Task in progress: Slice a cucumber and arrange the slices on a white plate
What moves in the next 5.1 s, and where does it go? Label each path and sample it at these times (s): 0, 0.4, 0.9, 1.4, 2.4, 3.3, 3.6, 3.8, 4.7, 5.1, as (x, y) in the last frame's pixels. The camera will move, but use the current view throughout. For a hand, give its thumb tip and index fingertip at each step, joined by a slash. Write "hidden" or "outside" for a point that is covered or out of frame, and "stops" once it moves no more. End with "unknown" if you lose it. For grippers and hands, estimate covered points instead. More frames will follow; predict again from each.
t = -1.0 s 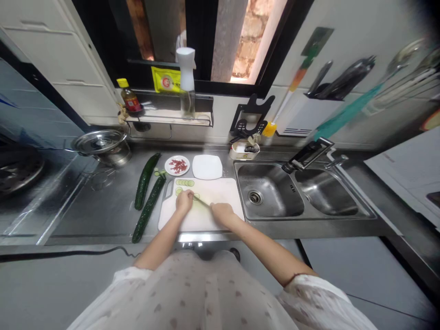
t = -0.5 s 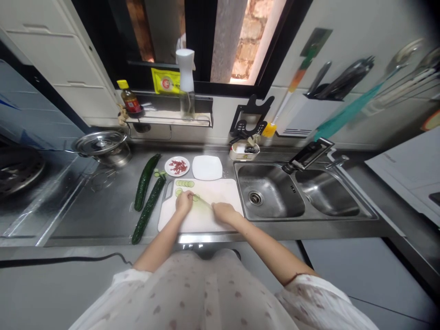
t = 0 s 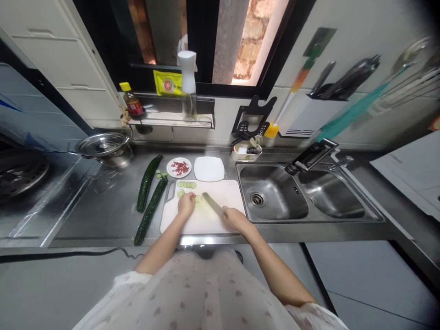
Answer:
cucumber slice: (194, 185) (194, 185) (194, 185) (194, 185) (194, 185) (195, 188) (199, 199) stops
left hand: (192, 198)/(195, 196) (196, 200)/(196, 195) (196, 200)/(196, 196) (191, 200)/(190, 201) (182, 193)/(183, 192) (191, 186)/(193, 185) (195, 197)/(196, 196) (195, 198)/(196, 198) (192, 198)/(195, 195) (191, 198)/(194, 195)

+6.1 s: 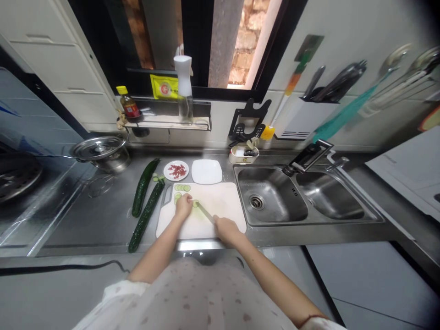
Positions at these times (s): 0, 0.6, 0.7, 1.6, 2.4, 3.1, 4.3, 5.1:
kitchen knife: (208, 214) (206, 213) (207, 214) (205, 213) (206, 214) (205, 210) (207, 210) (219, 207)
right hand: (218, 225)/(214, 222) (215, 221)/(212, 219) (215, 222)/(213, 220) (215, 223)/(212, 220) (217, 225)/(213, 222) (216, 218)/(213, 216) (218, 222)/(214, 219) (226, 217)/(225, 214)

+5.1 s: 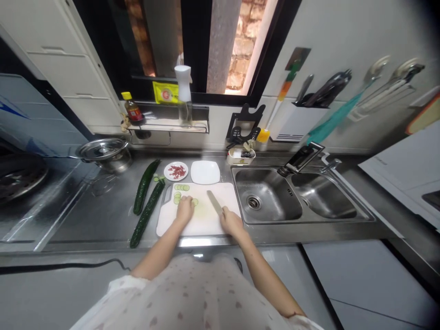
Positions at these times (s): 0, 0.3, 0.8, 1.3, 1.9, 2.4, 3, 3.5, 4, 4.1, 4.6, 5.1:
kitchen knife: (217, 205) (216, 204) (216, 203) (215, 203) (215, 202) (215, 202) (215, 203) (215, 202) (215, 203) (215, 203) (213, 204) (210, 212)
cucumber slice: (195, 202) (195, 201) (183, 206) (177, 203) (177, 202) hidden hidden hidden hidden hidden (175, 203) (175, 203)
cucumber slice: (187, 187) (187, 187) (187, 187) (187, 187) (187, 187) (187, 187) (186, 187) (186, 187) (190, 191) (193, 195) (197, 202) (196, 202)
left hand: (191, 203)/(192, 201) (191, 201)/(192, 201) (181, 206)/(180, 206) (172, 203)/(174, 201) (172, 204)/(174, 202) (179, 194)/(179, 191) (184, 190)/(184, 186) (185, 189)/(185, 185) (187, 190)/(187, 187) (189, 195)/(189, 190) (190, 201)/(193, 197) (190, 201)/(191, 197)

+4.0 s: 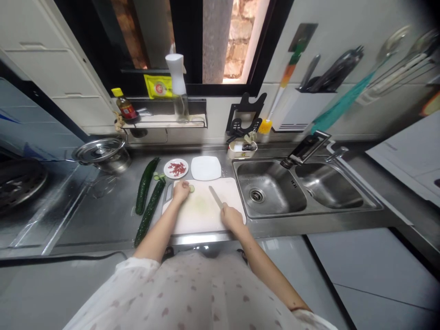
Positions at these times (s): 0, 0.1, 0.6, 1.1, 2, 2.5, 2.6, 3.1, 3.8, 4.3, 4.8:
kitchen knife: (217, 199) (217, 199) (215, 201) (213, 209) (210, 210) (210, 210) (210, 209) stops
cucumber slice: (191, 189) (195, 193) (199, 199) stops
left hand: (188, 188)/(188, 184) (191, 192)/(191, 188) (193, 198)/(195, 194) stops
right hand: (224, 209)/(223, 209) (224, 210)/(223, 209) (223, 210)/(222, 209) (221, 217)/(220, 216) (222, 222)/(218, 219) (220, 221)/(218, 219) (221, 221)/(217, 218) (217, 218)/(214, 215) (220, 221)/(217, 217) (217, 215)/(214, 213) (218, 216)/(215, 214)

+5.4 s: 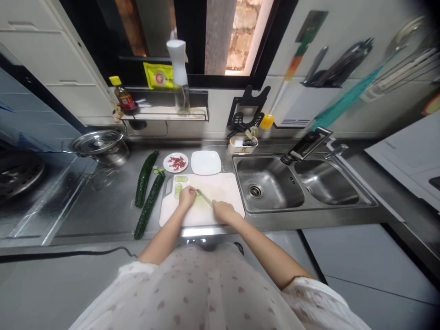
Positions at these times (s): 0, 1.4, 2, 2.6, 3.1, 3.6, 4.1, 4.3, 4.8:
kitchen knife: (208, 200) (208, 199) (212, 202) (219, 195) stops
cucumber slice: (198, 192) (198, 192) (199, 192) (199, 192) (200, 193) (201, 193) (194, 195) (187, 197) (180, 197)
left hand: (192, 192)/(195, 190) (192, 192)/(195, 191) (193, 192)/(195, 190) (196, 193)/(195, 190) (196, 192)/(196, 191) (196, 192)/(198, 190) (190, 195)/(190, 193) (182, 197)/(182, 195) (175, 198)/(175, 196)
right hand: (217, 210)/(213, 206) (218, 205)/(215, 204) (223, 211)/(220, 209) (226, 205)/(225, 204) stops

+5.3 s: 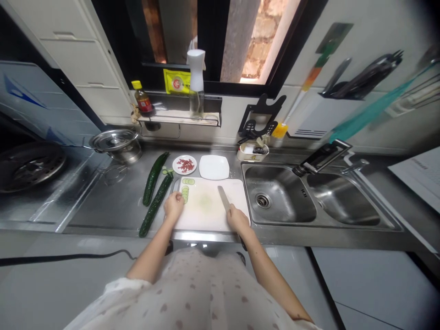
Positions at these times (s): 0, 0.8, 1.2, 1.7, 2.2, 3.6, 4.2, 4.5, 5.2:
kitchen knife: (225, 201) (225, 200) (225, 199) (225, 200) (225, 201) (213, 208) (212, 205) stops
cucumber slice: (192, 182) (192, 182) (194, 184) (202, 195) stops
left hand: (181, 198)/(181, 195) (191, 183)/(191, 179) (189, 182)/(191, 180) (199, 192)/(201, 189) (200, 190)/(203, 190) (199, 192)/(199, 189) stops
right hand: (230, 210)/(229, 210) (230, 210)/(229, 210) (231, 211)/(229, 210) (230, 210)/(229, 210) (230, 211)/(229, 209) (223, 219)/(219, 217) (221, 216)/(218, 214) stops

